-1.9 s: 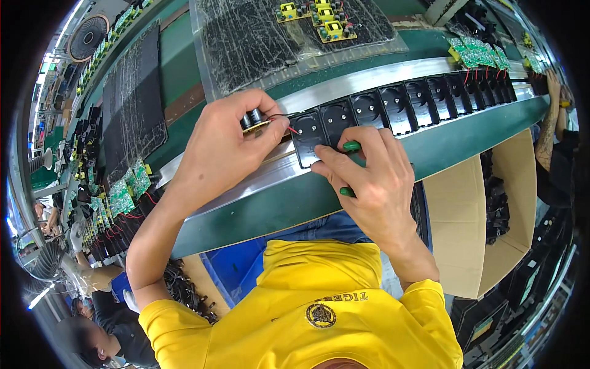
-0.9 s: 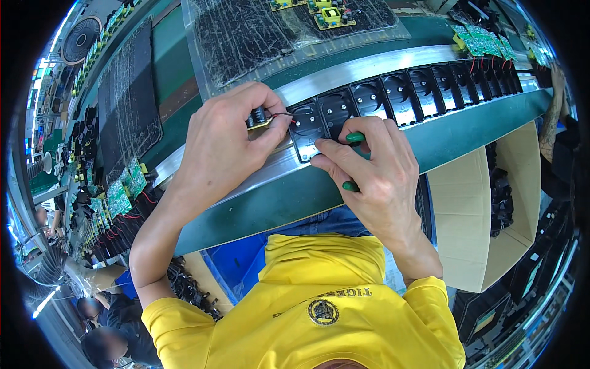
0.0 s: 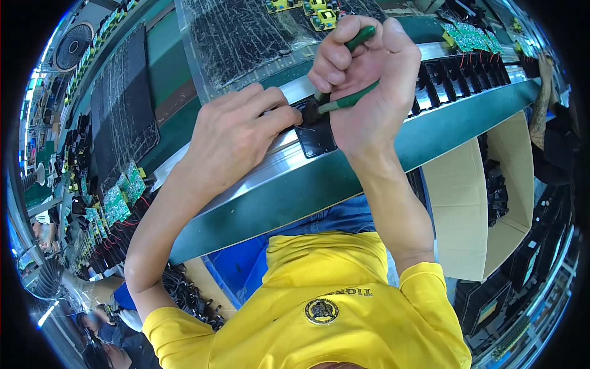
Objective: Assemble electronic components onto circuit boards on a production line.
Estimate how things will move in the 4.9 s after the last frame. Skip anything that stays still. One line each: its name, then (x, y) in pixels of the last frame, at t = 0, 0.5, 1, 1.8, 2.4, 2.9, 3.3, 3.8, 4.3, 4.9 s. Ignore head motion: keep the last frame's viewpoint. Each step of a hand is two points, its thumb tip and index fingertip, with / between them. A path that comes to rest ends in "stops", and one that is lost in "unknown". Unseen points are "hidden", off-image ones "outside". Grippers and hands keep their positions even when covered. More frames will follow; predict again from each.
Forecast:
green-handled pliers: (339, 92) (315, 109) (375, 144) (362, 150) (341, 91) (329, 99) (345, 146) (406, 120) (462, 98) (400, 77)
small circuit board with wires: (268, 125) (274, 125) (280, 125) (292, 123) (295, 102) (298, 85) (300, 71) (174, 135) (158, 151) (142, 170)
black plastic housing: (314, 132) (314, 132) (314, 132) (313, 134) (323, 133) (323, 133) (311, 128) (206, 187) (169, 195) (169, 195)
small circuit board with wires: (284, 5) (284, 5) (284, 5) (284, 5) (284, 5) (284, 5) (284, 5) (284, 5) (284, 5) (294, 86)
left hand: (283, 122)/(289, 121) (283, 121)/(291, 117) (287, 120)/(288, 116) (301, 113)/(299, 113) (301, 120)/(298, 117) (304, 123)/(300, 117) (288, 99)/(301, 74) (188, 181)/(199, 158) (244, 29)/outside (328, 104)/outside
right hand: (392, 25)/(342, 32) (344, 38)/(299, 56) (346, 145)/(339, 121) (339, 150)/(335, 130) (379, 17)/(321, 26) (335, 36)/(305, 42) (330, 155)/(326, 135) (466, 87)/(471, 81) (423, 97)/(428, 75) (343, 98)/(341, 63)

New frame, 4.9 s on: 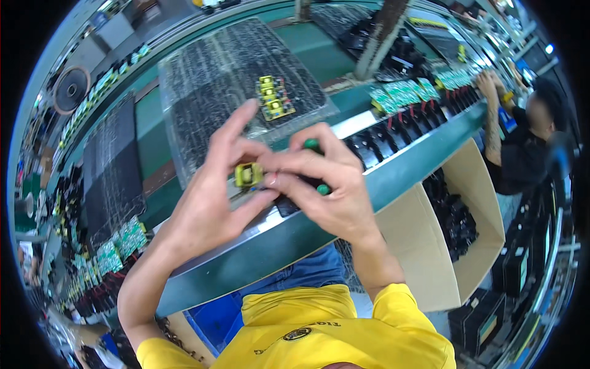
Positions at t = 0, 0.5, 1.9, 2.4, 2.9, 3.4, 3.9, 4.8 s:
green-handled pliers: (316, 164) (326, 189) hidden (322, 207) (322, 206) (322, 205) (306, 173) (341, 184)
small circuit board with wires: (249, 174) (234, 246) (243, 188) (241, 187) (240, 187) (254, 189) (253, 203) hidden
left hand: (269, 190)/(256, 108) (265, 229)/(268, 214) (262, 189)/(256, 186) (264, 190)/(259, 187) (263, 190)/(257, 188) (268, 190)/(263, 185) (261, 192)/(264, 190) (269, 192)/(272, 183)
right hand: (277, 185)/(271, 163) (270, 224)/(271, 211) unknown

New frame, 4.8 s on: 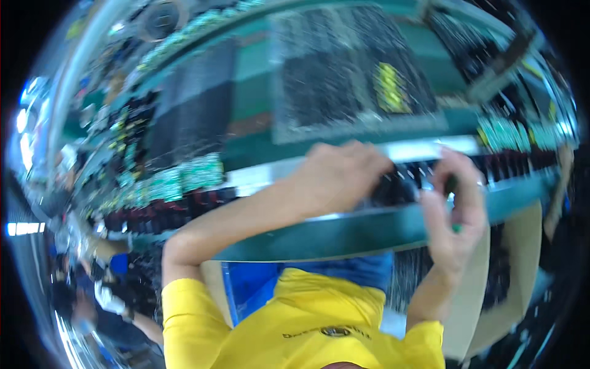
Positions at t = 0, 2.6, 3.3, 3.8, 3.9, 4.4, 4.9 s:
green-handled pliers: (453, 198) hidden (429, 173) (423, 159) (418, 160) (418, 162) (415, 165)
left hand: (371, 179)/(376, 171) (378, 173)/(376, 172) (379, 179)/(375, 176) (385, 183)/(383, 179) (384, 182)/(382, 178) (381, 182)/(378, 179) (374, 183)/(373, 180)

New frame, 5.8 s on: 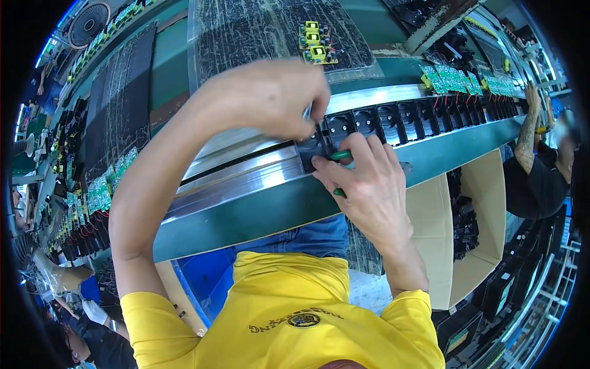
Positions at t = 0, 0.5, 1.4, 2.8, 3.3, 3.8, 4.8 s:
green-handled pliers: (340, 168) (457, 135) hidden (334, 175) (335, 176) (333, 162) (326, 123)
small circuit board with wires: (309, 113) (220, 123) hidden (145, 160) stops
black plastic housing: (312, 150) (227, 179) (165, 188) stops
small circuit board with wires: (320, 55) (320, 55) (321, 58) (259, 131) (262, 128) (263, 130) (264, 149)
black plastic housing: (341, 130) (341, 130) (341, 130) (297, 149) (298, 149) (299, 151) (301, 155)
row of black plastic housings: (410, 120) (410, 122) (394, 126) (401, 123) stops
left hand: (296, 127)/(295, 116) (211, 173)/(236, 143) (317, 65)/(323, 46) (281, 139)/(274, 138) (280, 136)/(274, 131) (279, 137)/(272, 132) (276, 143)/(282, 141)
right hand: (327, 175)/(326, 161) (441, 118)/(447, 113) (469, 111)/(475, 108) (312, 175)/(316, 159) (313, 174)/(315, 159) unknown

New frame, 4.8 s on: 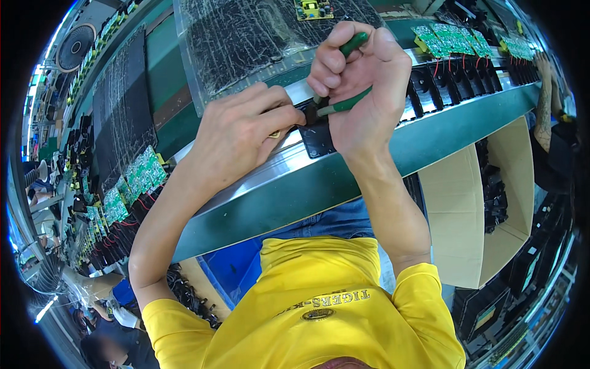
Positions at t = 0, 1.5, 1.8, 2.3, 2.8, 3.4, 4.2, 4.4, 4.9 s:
green-handled pliers: (337, 97) (369, 150) (370, 152) (344, 95) (341, 105) (355, 151) (444, 124) (443, 136) (441, 150)
small circuit board with wires: (274, 134) (287, 120) (303, 122) (298, 123) hidden hidden hidden hidden hidden
black plastic housing: (316, 135) (318, 129) (320, 135) (326, 137) (326, 137) (321, 132) (198, 190) stops
left hand: (286, 125)/(293, 121) (301, 114)/(296, 115) (310, 115)/(307, 114) (304, 123)/(300, 120) (315, 119)/(310, 115) (308, 86)/(316, 54) (249, 61)/(254, 40) (302, 16)/outside (313, 28)/outside
right hand: (378, 32)/(330, 39) (341, 150)/(340, 136) (338, 154)/(339, 129) (392, 20)/(320, 35) (357, 36)/(344, 59) (342, 150)/(336, 141) (407, 122)/(412, 100) (405, 135)/(411, 113) (405, 152)/(409, 130)

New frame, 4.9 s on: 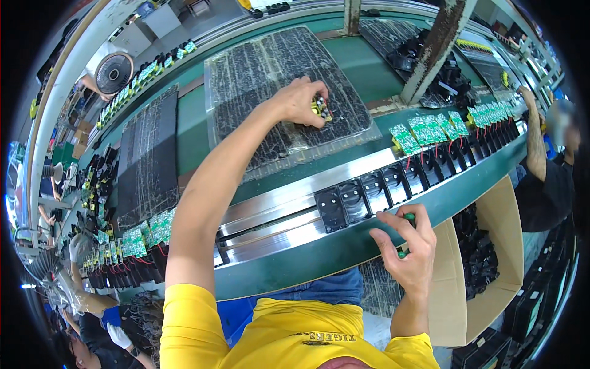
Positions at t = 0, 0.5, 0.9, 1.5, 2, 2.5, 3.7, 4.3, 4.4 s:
green-handled pliers: (407, 232) (419, 235) (472, 246) (475, 236) (460, 233) hidden hidden hidden hidden
bunch of small circuit boards: (320, 108) (312, 95) (250, 42) (225, 39) (208, 37) hidden hidden hidden hidden
scuffed black mat: (281, 97) (281, 97) (281, 97) (281, 97) (281, 97) (279, 96) (361, 241) outside (452, 352)
left hand: (316, 123)/(322, 95) (314, 113)/(308, 82) (260, 47)/(241, 37) (227, 25)/(208, 25) (230, 84)/(215, 79) (235, 121)/(217, 131) (163, 213)/(205, 190) unknown
right hand: (377, 236)/(380, 219) (393, 236)/(393, 220) (452, 241)/(453, 225) (464, 227)/(462, 221) (443, 228)/(440, 210) (339, 116)/(352, 96) (542, 253)/(575, 217) unknown

